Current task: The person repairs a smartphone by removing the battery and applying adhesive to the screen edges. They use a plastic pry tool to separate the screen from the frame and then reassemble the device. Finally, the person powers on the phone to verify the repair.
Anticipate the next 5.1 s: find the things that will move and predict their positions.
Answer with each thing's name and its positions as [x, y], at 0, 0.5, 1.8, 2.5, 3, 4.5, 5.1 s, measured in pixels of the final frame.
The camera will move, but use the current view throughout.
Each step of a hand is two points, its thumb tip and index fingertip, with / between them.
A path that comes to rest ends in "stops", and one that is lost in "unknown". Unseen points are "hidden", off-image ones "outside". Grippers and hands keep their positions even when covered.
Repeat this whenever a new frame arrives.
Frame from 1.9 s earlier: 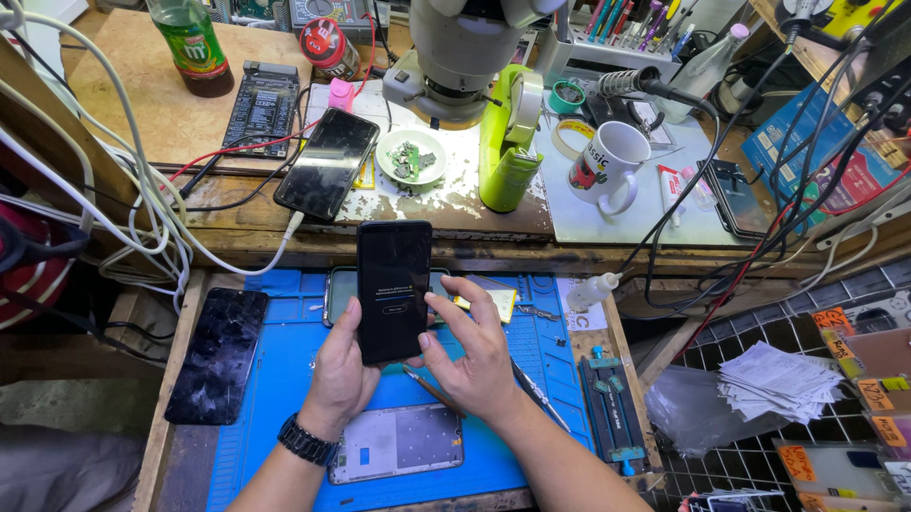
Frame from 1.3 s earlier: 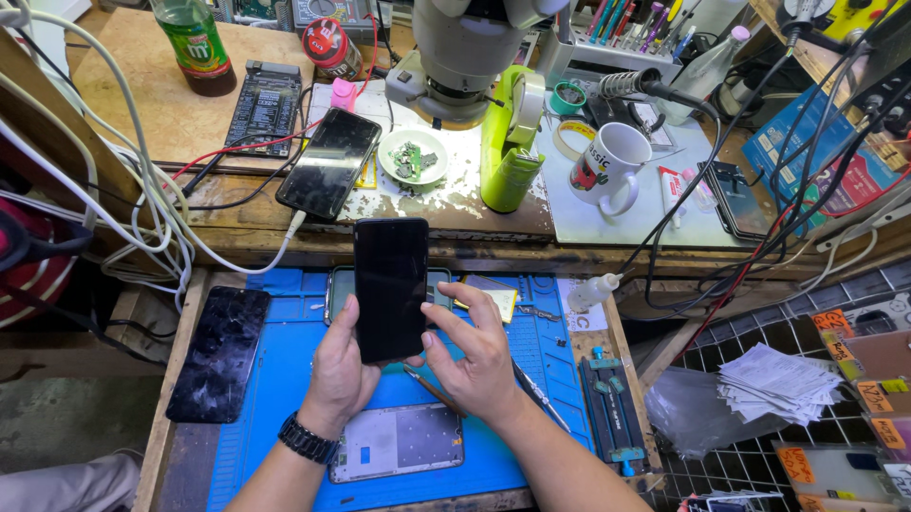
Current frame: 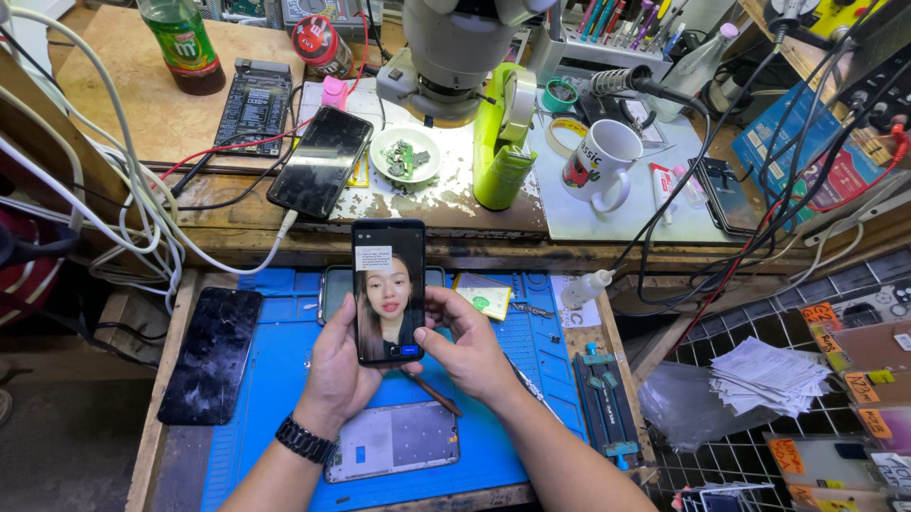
black smartphone with working display: [389, 292] [390, 292] [387, 289] [388, 289] [390, 290] [372, 279] [372, 280]
left hand: [345, 295]/[400, 288] [347, 296]/[401, 288] [347, 296]/[404, 288] [347, 294]/[401, 284] [350, 295]/[402, 283] [329, 291]/[373, 275] [330, 291]/[374, 275]
right hand: [416, 334]/[415, 294] [419, 331]/[417, 291] [402, 338]/[412, 289] [395, 361]/[421, 279] [401, 357]/[421, 278] [396, 373]/[384, 352] [402, 373]/[386, 354]

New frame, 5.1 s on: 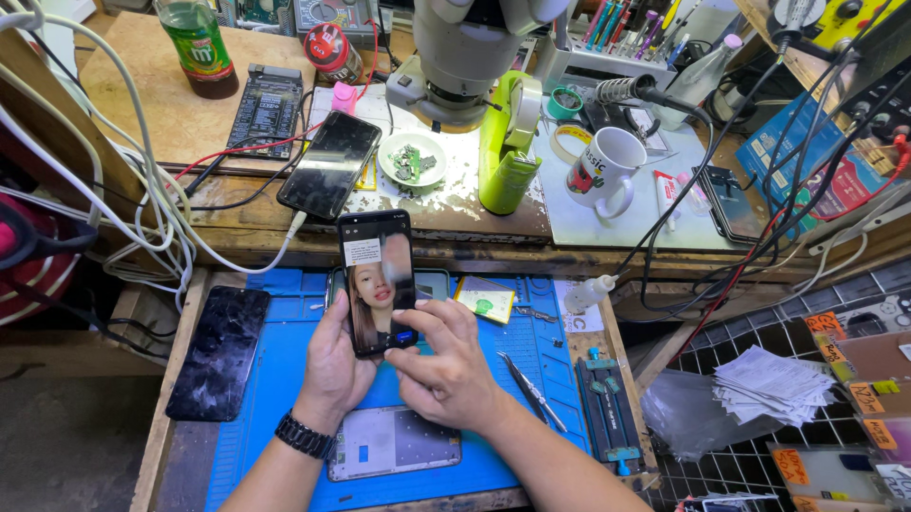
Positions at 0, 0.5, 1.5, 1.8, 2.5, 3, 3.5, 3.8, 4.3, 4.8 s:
black smartphone with working display: [379, 283] [380, 285] [386, 288] [410, 302] [414, 308] [411, 312] [414, 315] [416, 313] [416, 312] [409, 311]
left hand: [338, 293]/[381, 278] [339, 293]/[383, 278] [343, 296]/[391, 286] [368, 305]/[419, 303] [375, 309]/[426, 306] [370, 303]/[434, 318] [373, 304]/[435, 320] [372, 301]/[435, 316] [371, 301]/[435, 314] [359, 304]/[420, 313]
right hand: [407, 375]/[391, 356] [402, 376]/[388, 355] [422, 340]/[421, 306] [443, 321]/[455, 273] [446, 319]/[456, 270] [455, 312]/[450, 299] [454, 321]/[452, 302] [455, 317]/[453, 302] [457, 313]/[455, 304] [450, 311]/[443, 298]

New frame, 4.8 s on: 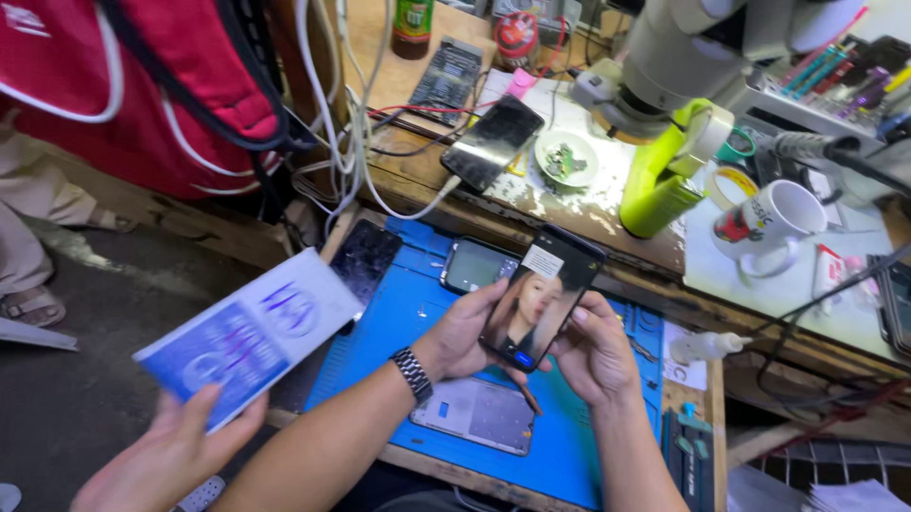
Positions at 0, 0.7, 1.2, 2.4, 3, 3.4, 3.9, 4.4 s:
black smartphone with working display: [541, 299] [552, 300] [550, 302] [538, 284] [526, 277] [517, 250] [545, 310] [523, 315]
flat blue and white printed package: [253, 338] [253, 338] [253, 338] [253, 338] [253, 338] [395, 282] [464, 157] [464, 69]
left hand: [501, 275]/[552, 304] [513, 282]/[562, 307] [516, 283]/[564, 310] [507, 274]/[555, 287] [492, 268]/[532, 277] [469, 263]/[496, 275] [528, 285]/[560, 318] [524, 278]/[547, 314]
right hand: [580, 313]/[576, 299] [593, 312]/[591, 305] [589, 314]/[588, 306] [533, 344]/[571, 276] [524, 332]/[570, 293] [409, 270]/[410, 262] [472, 174]/[484, 153] [470, 67]/[477, 63]

